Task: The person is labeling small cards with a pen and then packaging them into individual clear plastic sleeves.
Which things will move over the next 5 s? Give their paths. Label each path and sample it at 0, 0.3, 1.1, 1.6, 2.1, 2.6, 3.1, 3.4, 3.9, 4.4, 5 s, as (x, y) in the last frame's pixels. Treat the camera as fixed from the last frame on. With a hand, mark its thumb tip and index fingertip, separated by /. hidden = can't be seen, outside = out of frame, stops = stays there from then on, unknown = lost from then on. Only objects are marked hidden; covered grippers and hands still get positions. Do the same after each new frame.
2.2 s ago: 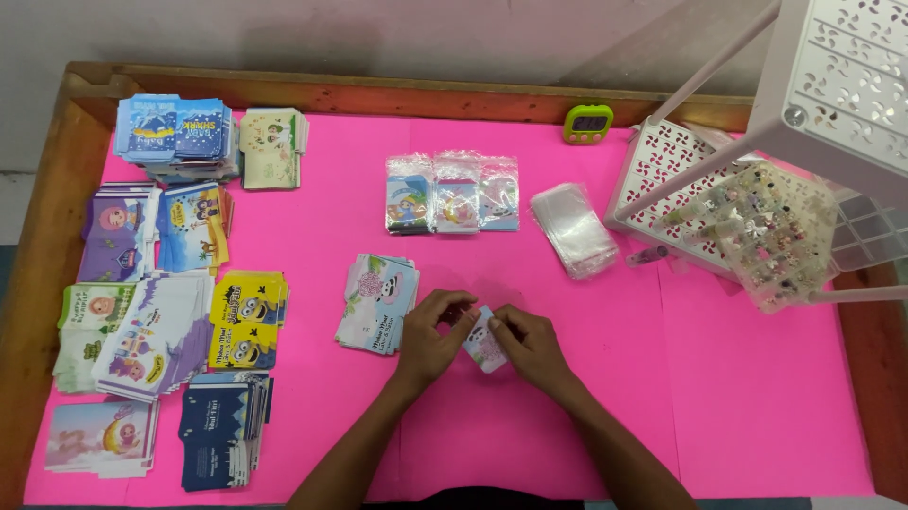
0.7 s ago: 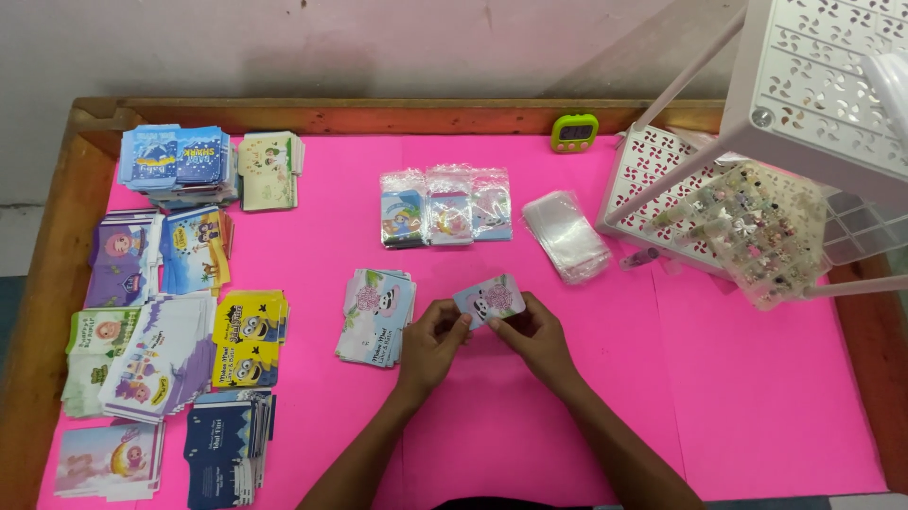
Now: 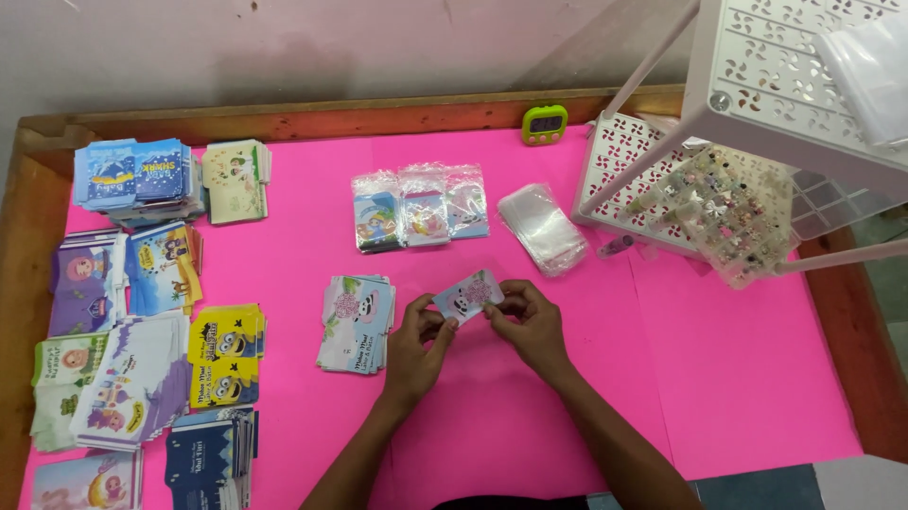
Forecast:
small folded light-blue panda card: (468, 297) (469, 297) (481, 328) (485, 326) (471, 326) (475, 323) (494, 304) (488, 307) (477, 315) (472, 319) (460, 328)
clear plastic sleeve: (542, 229) (542, 229) (542, 229) (540, 230) (441, 305) (426, 300) (425, 299) (421, 299) (409, 294) (412, 298) (417, 291)
left hand: (451, 321)/(437, 297) (451, 323)/(440, 301) (455, 328)/(457, 319) (476, 348)/(481, 330) (424, 313)/(420, 291) (416, 309)/(411, 290) (405, 304)/(404, 286) (423, 312)/(399, 285) (416, 307)/(396, 283) (406, 306)/(391, 284) (432, 315)/(414, 284)
right hand: (487, 312)/(494, 291) (508, 299)/(516, 279) (527, 274)/(545, 248) (524, 272)/(546, 243) (463, 336)/(457, 307) (461, 342)/(484, 305) (493, 306)/(504, 282) (497, 307)/(504, 283) (483, 316)/(493, 290) (483, 320)/(487, 297) (470, 327)/(467, 310)

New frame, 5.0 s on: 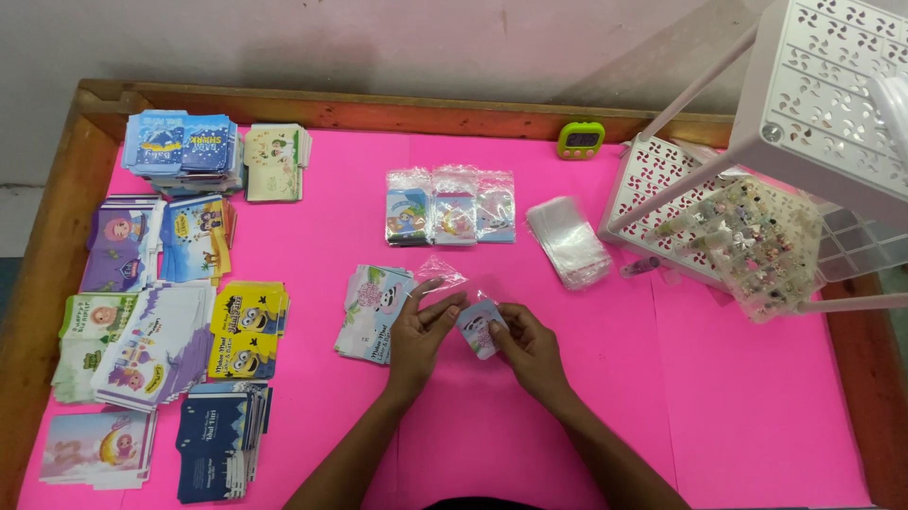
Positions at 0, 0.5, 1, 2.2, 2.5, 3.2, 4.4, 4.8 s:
small folded light-blue panda card: (481, 327) (474, 312) (479, 303) (482, 304) stops
clear plastic sleeve: (444, 286) (447, 288) (469, 294) (485, 303) (491, 305) stops
left hand: (458, 311)/(441, 279) (454, 305)/(431, 276) (461, 309)/(455, 294) (468, 314)/(465, 316) (459, 307)/(458, 302) (454, 307)/(452, 305) (455, 306)/(454, 302) (458, 306)/(458, 299)
right hand: (491, 328)/(490, 311) (490, 328)/(489, 308) (499, 322)/(499, 304) (500, 323)/(505, 302) (504, 321)/(508, 304) (504, 318)/(511, 307) stops

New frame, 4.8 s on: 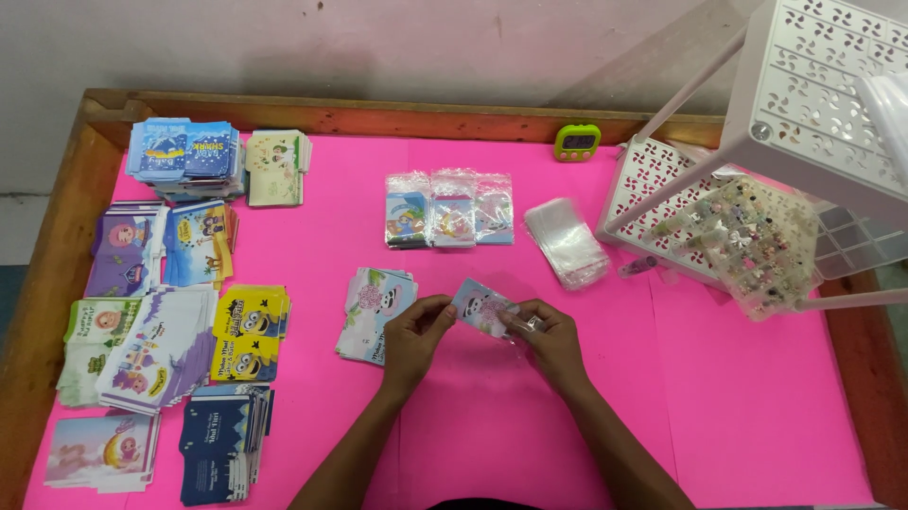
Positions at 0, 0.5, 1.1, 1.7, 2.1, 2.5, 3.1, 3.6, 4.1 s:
clear plastic sleeve: (492, 312) (493, 316) (488, 323) (490, 322) (487, 322) (490, 321) (491, 321) (490, 322) (475, 290)
right hand: (500, 319)/(506, 314) (501, 324)/(506, 316) (503, 330)/(504, 319) (505, 326)/(507, 317) (498, 321)/(500, 311) (501, 313)/(501, 305) (501, 310)/(497, 299) (497, 312)/(497, 303) (540, 280)/(500, 285)

